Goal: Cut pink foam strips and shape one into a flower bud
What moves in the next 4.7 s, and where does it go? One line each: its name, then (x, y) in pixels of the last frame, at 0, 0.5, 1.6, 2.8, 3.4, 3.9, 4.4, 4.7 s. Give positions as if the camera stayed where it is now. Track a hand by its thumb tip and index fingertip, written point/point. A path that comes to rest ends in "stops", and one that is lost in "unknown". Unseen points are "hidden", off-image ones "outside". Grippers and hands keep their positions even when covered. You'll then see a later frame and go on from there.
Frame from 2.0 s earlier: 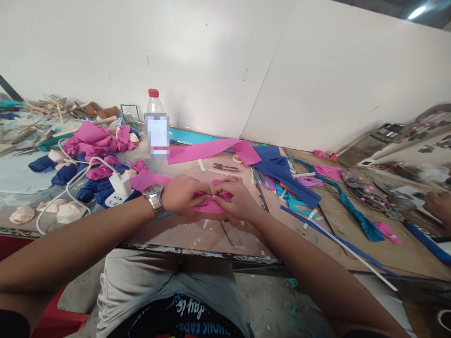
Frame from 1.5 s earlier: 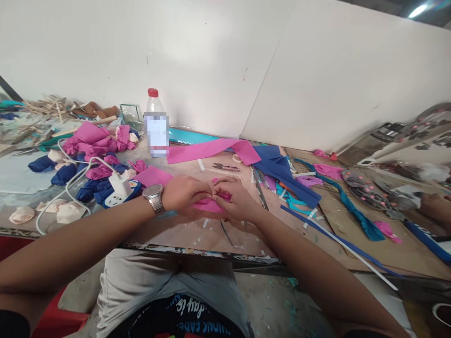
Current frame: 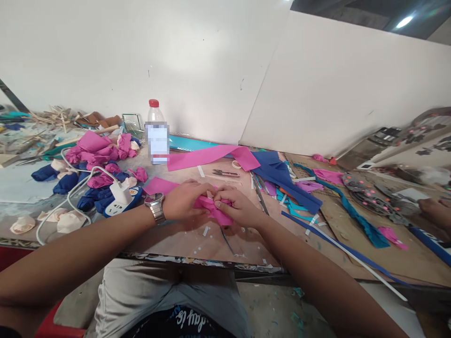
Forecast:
pink foam strip: (209, 207) (209, 210) (209, 216) (206, 211) (202, 212) (202, 211) (203, 198) (202, 195)
left hand: (212, 213)/(214, 197) (206, 212)/(212, 200) (210, 208)/(207, 212) (207, 203)/(197, 206) (206, 203)/(199, 207) (204, 202)/(197, 208) (194, 189)/(192, 194) (191, 185)/(192, 187)
right hand: (214, 203)/(215, 210) (212, 206)/(217, 214) (212, 209)/(216, 211) (218, 193)/(219, 193) (212, 203)/(213, 206) (211, 201)/(208, 201) (224, 190)/(222, 191) (224, 191)/(222, 192)

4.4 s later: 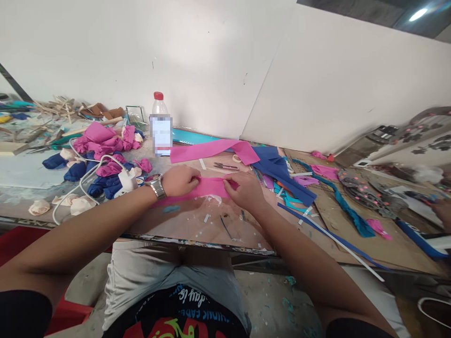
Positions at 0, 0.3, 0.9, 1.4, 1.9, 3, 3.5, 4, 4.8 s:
pink foam strip: (204, 188) (204, 185) (203, 197) (198, 209) (198, 207) (198, 204) (210, 200) (204, 201) (190, 209)
left hand: (196, 179)/(194, 184) (194, 176)/(195, 178) (205, 190)/(203, 192) (210, 198)/(198, 201) (207, 196)/(199, 201) (208, 192)/(202, 198) (208, 194)/(203, 197) (212, 192)/(206, 197) (211, 197)/(200, 201)
right hand: (225, 181)/(223, 182) (224, 182)/(222, 183) (217, 192)/(215, 194) (212, 197)/(212, 200) (213, 195)/(211, 195) (212, 192)/(212, 193) (213, 192)/(212, 194) (214, 191)/(215, 193) (213, 195)/(213, 197)

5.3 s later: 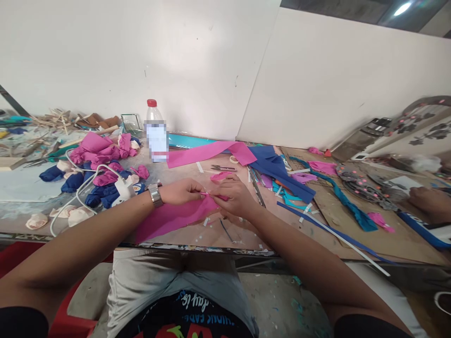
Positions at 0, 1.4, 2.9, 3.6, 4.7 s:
pink foam strip: (188, 212) (188, 210) (191, 203) (191, 204) (198, 202)
left hand: (207, 197)/(199, 203) (208, 193)/(207, 198) (204, 189)/(201, 194) stops

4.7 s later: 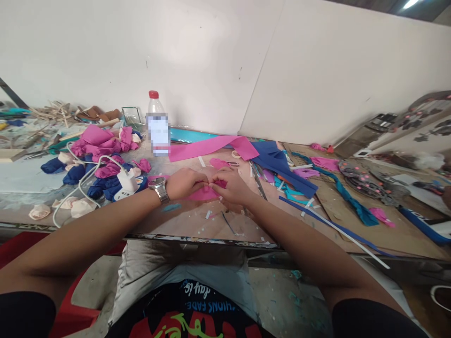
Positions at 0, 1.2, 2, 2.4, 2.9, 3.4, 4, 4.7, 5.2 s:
left hand: (209, 184)/(206, 187) (207, 183)/(205, 187) (204, 182)/(205, 187) (196, 179)/(201, 182) (196, 181)/(202, 184) (206, 184)/(203, 190) (205, 185)/(205, 188) stops

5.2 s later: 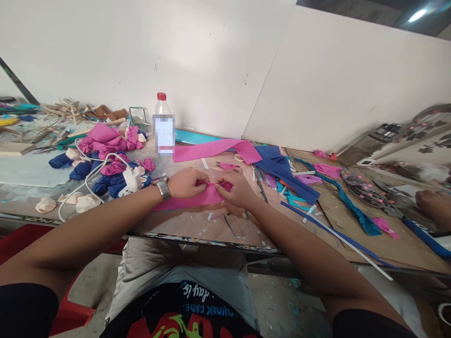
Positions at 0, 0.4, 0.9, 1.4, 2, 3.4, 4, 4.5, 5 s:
pink foam strip: (202, 198) (194, 202) (192, 204) (192, 202) (196, 201) (204, 198) (204, 198) (204, 198) (197, 202)

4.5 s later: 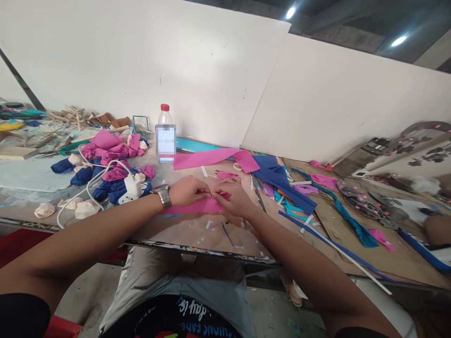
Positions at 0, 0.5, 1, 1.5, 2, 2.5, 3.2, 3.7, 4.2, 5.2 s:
pink foam strip: (203, 206) (195, 210) (195, 211) (195, 212) (195, 211) (195, 210) (194, 210) (199, 208) stops
left hand: (210, 195)/(209, 199) (209, 197)/(199, 202) (210, 198)/(200, 203) (209, 197)/(201, 202) (203, 196)/(203, 202) (212, 194)/(205, 201) (209, 194)/(203, 200) (209, 195)/(205, 200) (209, 196)/(208, 201) (210, 195)/(202, 201)

